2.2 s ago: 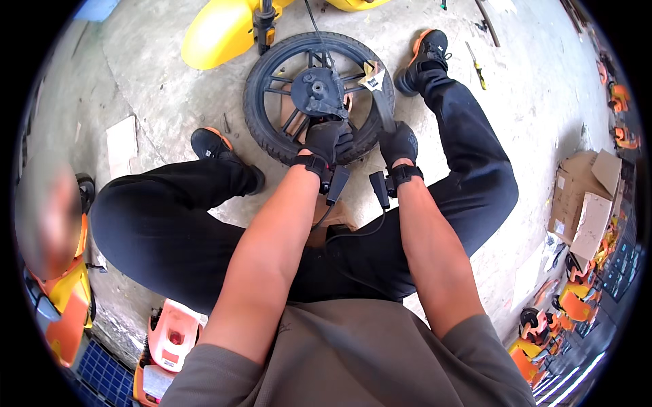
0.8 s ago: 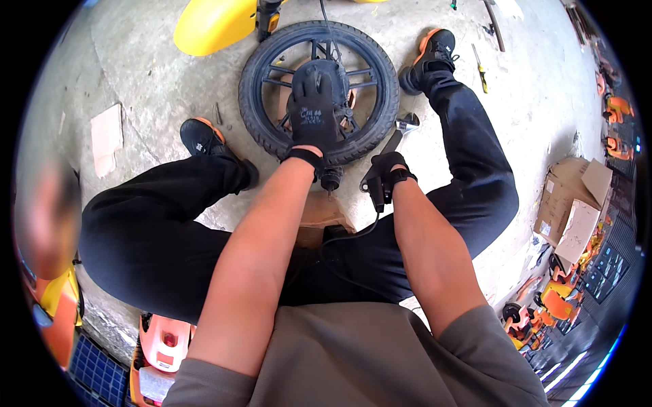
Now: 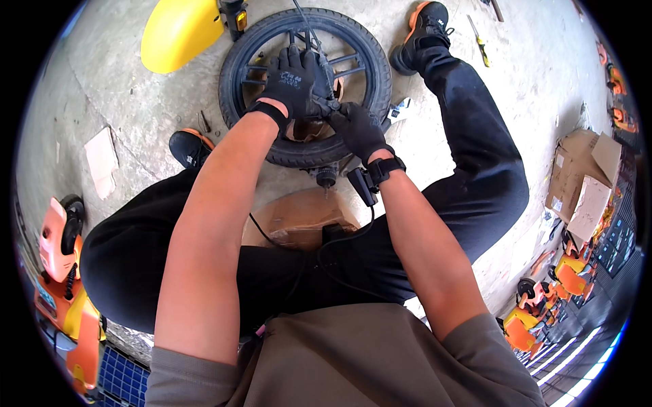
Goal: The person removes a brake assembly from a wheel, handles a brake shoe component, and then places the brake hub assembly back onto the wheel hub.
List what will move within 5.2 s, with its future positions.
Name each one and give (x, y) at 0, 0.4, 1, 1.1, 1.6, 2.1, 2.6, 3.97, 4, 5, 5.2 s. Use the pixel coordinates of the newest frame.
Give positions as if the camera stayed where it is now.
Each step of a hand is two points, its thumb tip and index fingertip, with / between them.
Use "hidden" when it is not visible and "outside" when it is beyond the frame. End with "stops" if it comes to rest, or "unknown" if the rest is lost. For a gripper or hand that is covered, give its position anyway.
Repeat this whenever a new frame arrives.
right hand: (333, 117)/(340, 110) (335, 108)/(329, 116) (337, 104)/(329, 111) (336, 106)/(330, 113) (336, 104)/(329, 119) (337, 106)/(331, 113) (329, 128)/(327, 113) (338, 113)/(336, 120) (338, 112)/(336, 120) (335, 116)/(331, 97) (340, 111)/(330, 95)

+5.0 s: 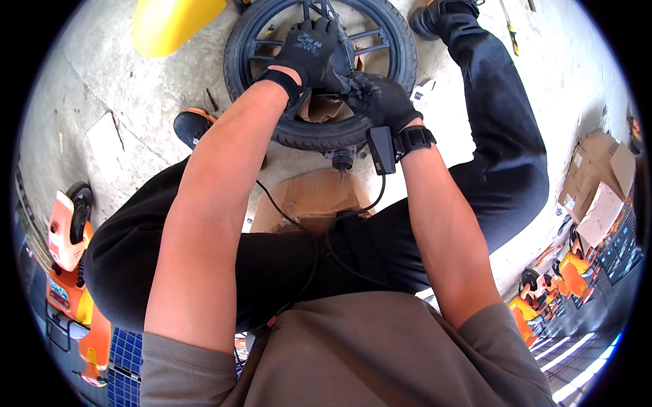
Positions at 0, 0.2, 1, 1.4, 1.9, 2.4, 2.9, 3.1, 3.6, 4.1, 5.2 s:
left hand: (338, 78)/(334, 24) (338, 76)/(334, 25) (340, 75)/(334, 21) (341, 74)/(333, 24) (329, 58)/(332, 28) (328, 58)/(332, 24) (353, 97)/(357, 95) (361, 88)/(366, 84) (353, 95)/(352, 95) (356, 92)/(353, 95) (359, 92)/(357, 93)
right hand: (354, 97)/(351, 75) (360, 91)/(350, 73) (357, 67)/(356, 73) (356, 62)/(354, 70) (360, 75)/(362, 82) (363, 76)/(359, 82) (366, 78)/(363, 86) (366, 81)/(363, 82) (360, 95)/(350, 92) (363, 98)/(354, 91) (361, 84)/(354, 84)

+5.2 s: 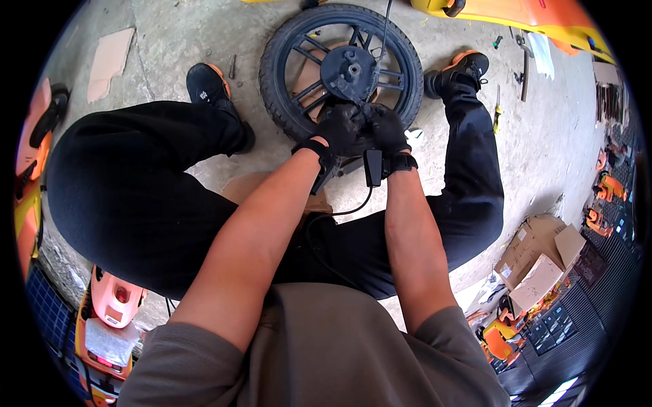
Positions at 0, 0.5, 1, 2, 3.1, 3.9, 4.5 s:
left hand: (366, 115)/(362, 116) (362, 118)/(360, 121) (361, 117)/(361, 115) (347, 105)/(349, 103) (361, 122)/(355, 113) (362, 119)/(359, 118) (357, 118)/(351, 117)

